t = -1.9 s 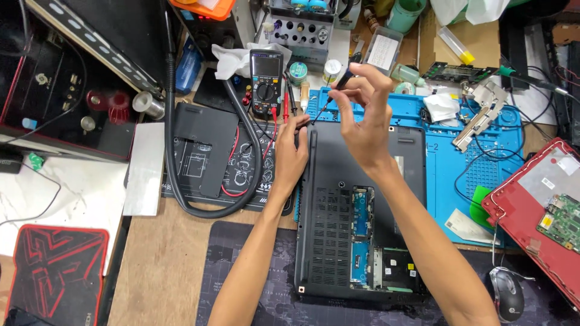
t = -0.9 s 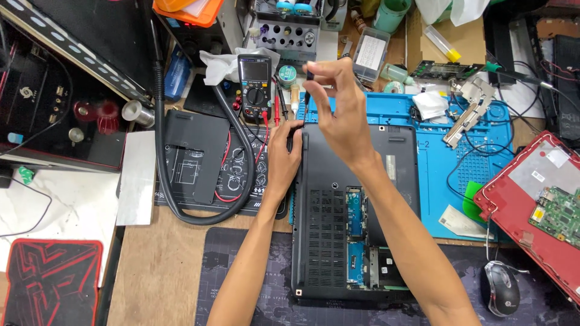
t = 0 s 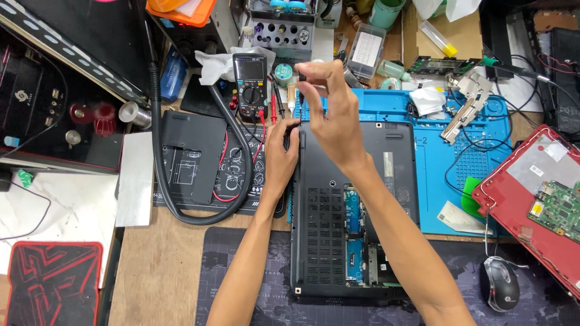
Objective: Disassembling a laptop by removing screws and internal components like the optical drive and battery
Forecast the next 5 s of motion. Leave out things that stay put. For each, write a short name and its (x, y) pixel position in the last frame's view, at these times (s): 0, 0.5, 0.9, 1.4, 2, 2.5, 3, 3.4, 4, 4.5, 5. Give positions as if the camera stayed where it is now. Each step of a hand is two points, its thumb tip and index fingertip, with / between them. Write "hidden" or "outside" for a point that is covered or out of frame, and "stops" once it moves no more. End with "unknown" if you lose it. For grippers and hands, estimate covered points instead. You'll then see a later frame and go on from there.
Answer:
small black screwdriver: (302, 91) (299, 92) (307, 94) (314, 97) (304, 96) stops
right hand: (299, 83)/(302, 71) (300, 86)/(297, 70) (303, 91)/(308, 75) (304, 93)/(317, 81) (298, 93)/(305, 83) (299, 94)/(311, 82) (298, 95)/(305, 83) (299, 95)/(311, 84) (302, 90)/(306, 82) (296, 94)/(308, 84) (293, 97)/(307, 84)

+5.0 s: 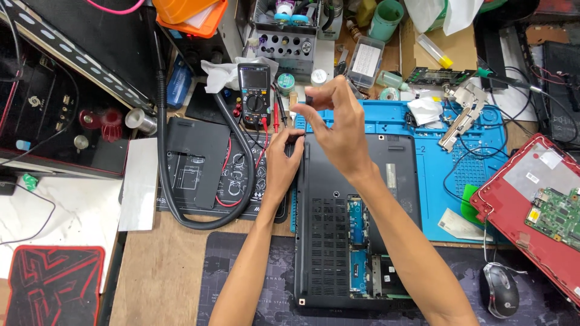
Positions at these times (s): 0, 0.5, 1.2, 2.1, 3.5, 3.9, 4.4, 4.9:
right hand: (296, 104)/(309, 92) (308, 98)/(312, 87) (302, 99)/(309, 88) stops

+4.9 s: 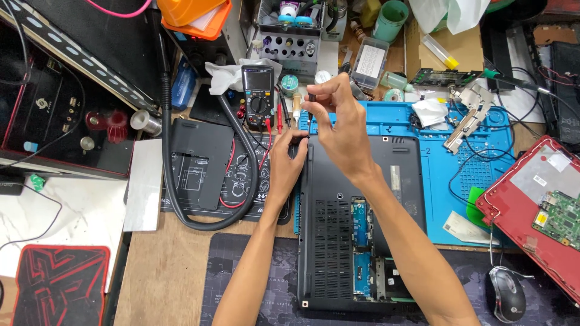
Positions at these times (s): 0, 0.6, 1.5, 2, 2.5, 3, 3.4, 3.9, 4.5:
small black screwdriver: (312, 106) (313, 105) (267, 70) hidden hidden hidden hidden hidden hidden
left hand: (305, 140)/(309, 134) (299, 138)/(306, 133) (284, 134)/(292, 129) (281, 131)/(291, 130) (288, 134)/(296, 131) (306, 149)/(310, 137) (323, 202)/(312, 176) (322, 187)/(306, 169) (345, 151)/(347, 137)
right hand: (306, 101)/(311, 90) (310, 101)/(316, 88) (271, 79)/(274, 81) (255, 66)/(252, 65) (284, 108)/(279, 91) (396, 219)/(409, 195) (415, 232)/(423, 208) (435, 225)/(438, 205) (435, 269)/(424, 241)

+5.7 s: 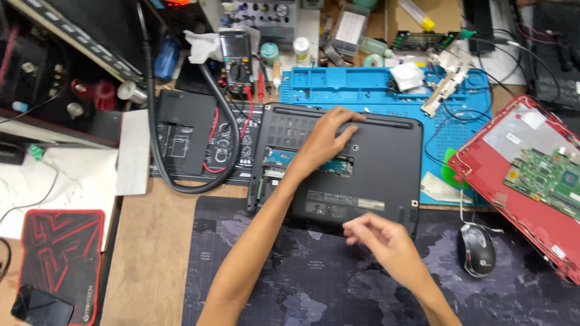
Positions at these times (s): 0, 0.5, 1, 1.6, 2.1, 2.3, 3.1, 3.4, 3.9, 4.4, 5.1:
black laptop: (336, 170) (338, 172) (336, 171) (336, 171) (336, 171) (336, 171) (335, 175) (331, 174) (323, 186) (331, 180) (335, 178)
black L-shaped cover panel: (190, 120) (190, 120) (191, 118) (188, 115) (229, 121) (316, 136) (348, 126) (348, 127) (375, 172) (380, 161) (382, 141)
left hand: (355, 127)/(364, 122) (261, 134)/(263, 124) (206, 142)/(202, 131) (201, 141)/(196, 132) (250, 162)/(248, 151) (315, 190)/(315, 177) (305, 233)/(318, 230) (304, 232)/(303, 225) (269, 197)/(267, 197) (277, 178)/(270, 191) (259, 158)/(256, 170)
right hand: (355, 228)/(347, 232) (312, 183)/(316, 167) (309, 183)/(314, 167) (287, 184)/(288, 172) (294, 179)/(292, 167) (326, 167)/(314, 166) (352, 113)/(367, 135) (354, 115)/(369, 140) (384, 164)/(388, 191) (389, 159)/(393, 180) (392, 166)/(389, 139)

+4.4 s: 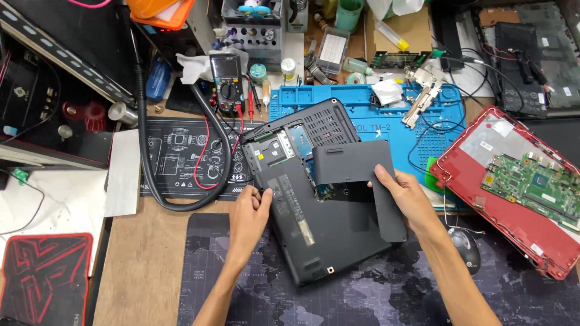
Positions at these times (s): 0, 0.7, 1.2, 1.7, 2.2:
black L-shaped cover panel: (364, 169) (360, 152) (308, 136) (282, 143) (271, 146)
left hand: (267, 190)/(261, 204) (249, 172)/(246, 183) (238, 165)/(238, 156) (236, 166)/(234, 151) (235, 168)/(242, 153)
right hand: (373, 167)/(378, 187) (375, 174)/(371, 149) (325, 151)/(336, 124) (298, 158)/(317, 120) (291, 162)/(304, 127)

